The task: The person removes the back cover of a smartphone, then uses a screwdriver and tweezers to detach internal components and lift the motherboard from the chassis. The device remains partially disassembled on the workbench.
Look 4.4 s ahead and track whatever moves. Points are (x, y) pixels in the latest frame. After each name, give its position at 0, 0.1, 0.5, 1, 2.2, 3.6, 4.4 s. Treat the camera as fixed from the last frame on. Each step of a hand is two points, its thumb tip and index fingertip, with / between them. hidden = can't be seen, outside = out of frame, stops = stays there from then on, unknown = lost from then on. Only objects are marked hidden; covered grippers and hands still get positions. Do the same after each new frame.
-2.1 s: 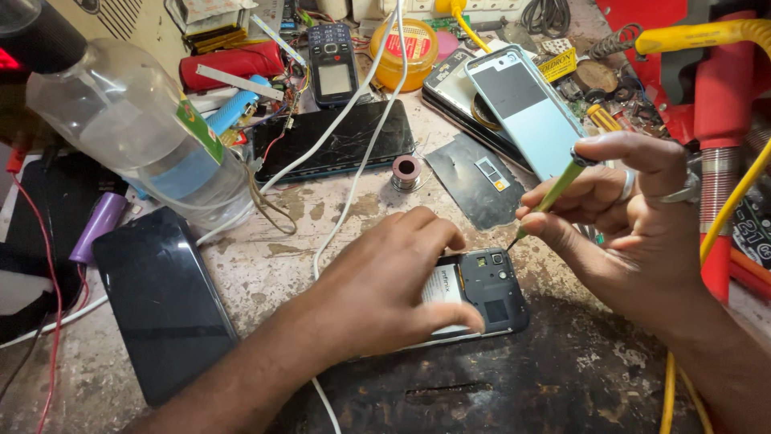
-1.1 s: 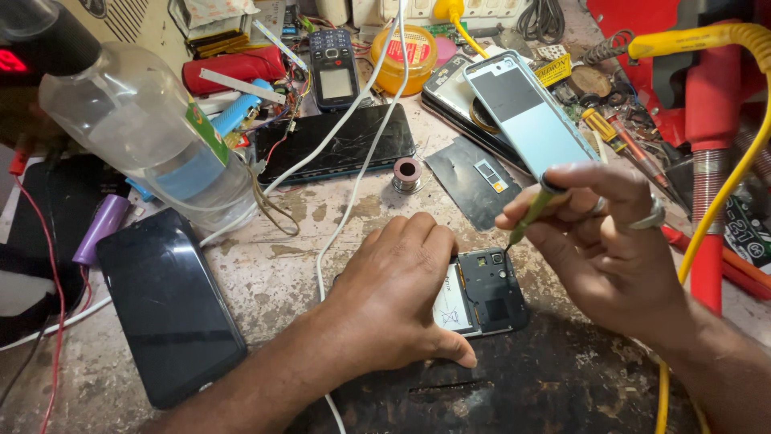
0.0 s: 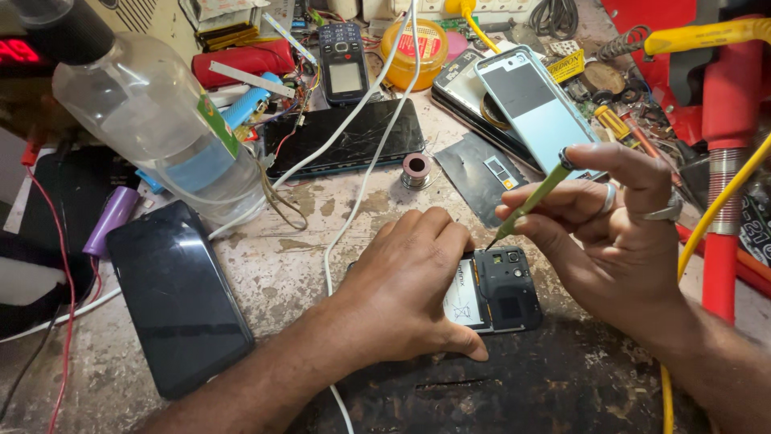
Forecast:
green precision screwdriver: (530, 203) (526, 205) (522, 219) (505, 209) (508, 213) (520, 238) (510, 243)
right hand: (528, 226)/(576, 165) (523, 228)/(570, 169) (504, 247)/(557, 190) (507, 244)/(536, 181) (498, 243)/(537, 177) (510, 271)/(547, 211) (509, 259)/(544, 204)

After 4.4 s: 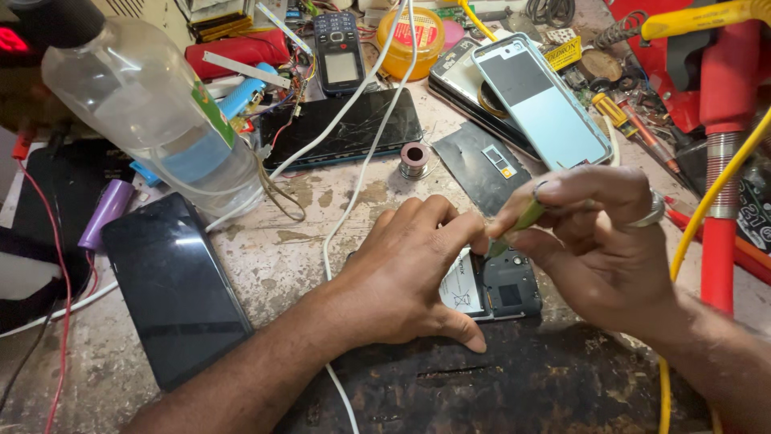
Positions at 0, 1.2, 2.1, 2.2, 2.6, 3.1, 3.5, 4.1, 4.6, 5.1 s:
green precision screwdriver: (519, 225) (513, 222) (552, 215) (551, 215) (537, 237) (549, 226) (550, 217) (542, 220) (576, 214) (572, 220)
left hand: (478, 354)/(480, 249) (480, 272)/(473, 267) (469, 217)/(460, 224) (477, 226)/(468, 228) (505, 271)/(505, 251) (504, 271)/(498, 258) (503, 267)/(498, 253) (490, 262)/(501, 252) (489, 259)/(492, 246) (468, 237)/(483, 197)
right hand: (518, 243)/(555, 183) (504, 251)/(544, 178) (540, 246)/(592, 178) (536, 248)/(592, 179) (531, 263)/(566, 208) (532, 249)/(582, 187) (516, 261)/(578, 183) (530, 252)/(578, 179) (566, 235)/(627, 172) (548, 249)/(615, 182)

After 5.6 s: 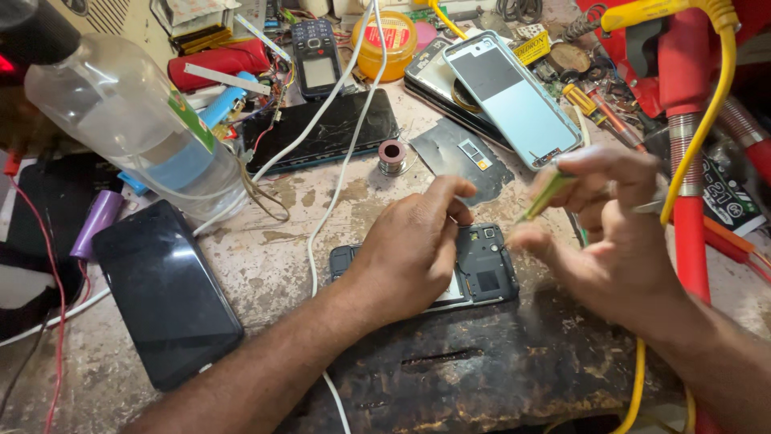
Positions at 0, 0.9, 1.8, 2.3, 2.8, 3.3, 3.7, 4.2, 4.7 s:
green precision screwdriver: (538, 201) (527, 205) (534, 200) (533, 204) (518, 216) (521, 205) (521, 208) (529, 200) (523, 203)
black smartphone with exposed battery: (423, 272) (423, 272) (415, 257) stops
left hand: (454, 227)/(470, 192) (495, 321)/(475, 214) (487, 302)/(459, 194) (486, 305)/(455, 192) (485, 300)/(452, 194) (485, 303)/(458, 194) (484, 303)/(455, 194) (485, 301)/(453, 170) (484, 304)/(443, 154)
right hand: (519, 241)/(562, 168) (524, 236)/(558, 170) (527, 222)/(579, 154) (508, 241)/(561, 165) (514, 246)/(539, 189) (519, 227)/(550, 165) (499, 242)/(534, 168) (509, 230)/(547, 153) (505, 244)/(548, 166)

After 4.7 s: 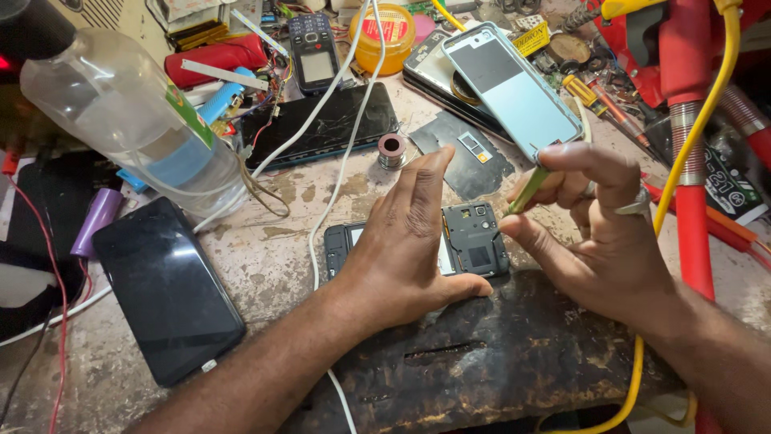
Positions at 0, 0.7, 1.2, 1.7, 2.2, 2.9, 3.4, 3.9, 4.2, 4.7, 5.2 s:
green precision screwdriver: (525, 194) (543, 187) (537, 203) (530, 218) (529, 220) (539, 211) (531, 219) (529, 219) (518, 242) (522, 227) (517, 223)
left hand: (487, 296)/(444, 146) (489, 297)/(449, 143) (485, 304)/(451, 153) (485, 304)/(451, 155) (483, 306)/(451, 161) (465, 303)/(454, 164) stops
right hand: (507, 236)/(550, 157) (534, 210)/(579, 142) (527, 235)/(569, 162) (527, 251)/(556, 184) (527, 241)/(562, 176) (517, 242)/(557, 166) (528, 249)/(561, 178) (523, 255)/(562, 187) (516, 263)/(547, 207) (515, 246)/(543, 183) (510, 247)/(541, 179)

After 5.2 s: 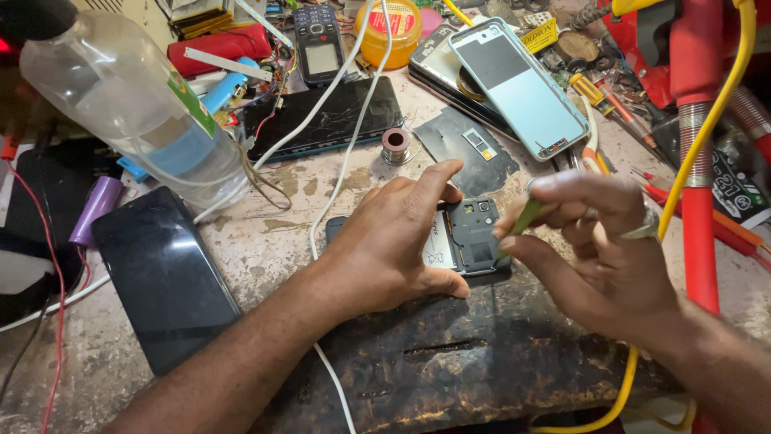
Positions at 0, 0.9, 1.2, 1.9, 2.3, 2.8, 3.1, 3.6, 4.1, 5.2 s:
green precision screwdriver: (522, 222) (516, 215) (505, 222) (481, 233) (484, 217) (493, 214) (494, 217) (493, 203) (478, 212) (484, 201)
left hand: (467, 301)/(458, 161) (469, 300)/(459, 160) (468, 301)/(459, 160) (468, 297)/(459, 177) (469, 298)/(453, 198) (465, 305)/(450, 236) (465, 299)/(451, 234) (467, 297)/(446, 207) stops
right hand: (514, 246)/(549, 177) (517, 242)/(555, 179) (503, 251)/(538, 187) (479, 255)/(492, 197) (481, 253)/(494, 192) (489, 259)/(512, 187) (485, 250)/(514, 178) (497, 226)/(530, 163) (485, 241)/(499, 179) (488, 221)/(510, 161)

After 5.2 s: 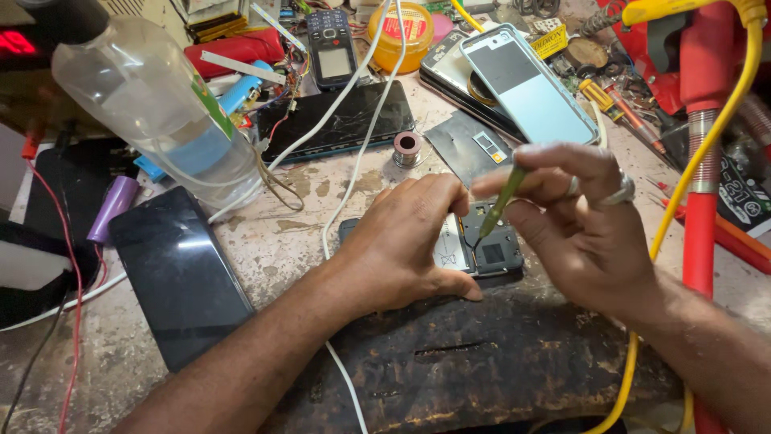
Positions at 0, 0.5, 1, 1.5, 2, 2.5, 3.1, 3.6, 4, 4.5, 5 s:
green precision screwdriver: (499, 204) (500, 199) (495, 206) (495, 200) (565, 176) hidden hidden hidden (566, 192) hidden hidden
black smartphone with exposed battery: (430, 245) (431, 244) (429, 244) (429, 244) (429, 244) (427, 243) (439, 239) (437, 239) (430, 238) (433, 198) (411, 201)
left hand: (478, 300)/(463, 210) (478, 299)/(465, 208) (478, 301)/(466, 213) (477, 299)/(461, 194) (470, 301)/(462, 188) (467, 294)/(461, 185) (473, 292)/(457, 180) (477, 290)/(462, 180) (460, 276)/(459, 188) (403, 217)/(400, 199) (398, 195)/(402, 182)
right hand: (501, 223)/(526, 164) (492, 224)/(521, 152) (490, 231)/(519, 161) (497, 230)/(520, 155) (558, 190)/(564, 150) (504, 230)/(525, 191) (479, 238)/(494, 190) (474, 239)/(502, 207) (504, 287)/(485, 202) (505, 203)/(491, 181) (483, 163)/(472, 145)

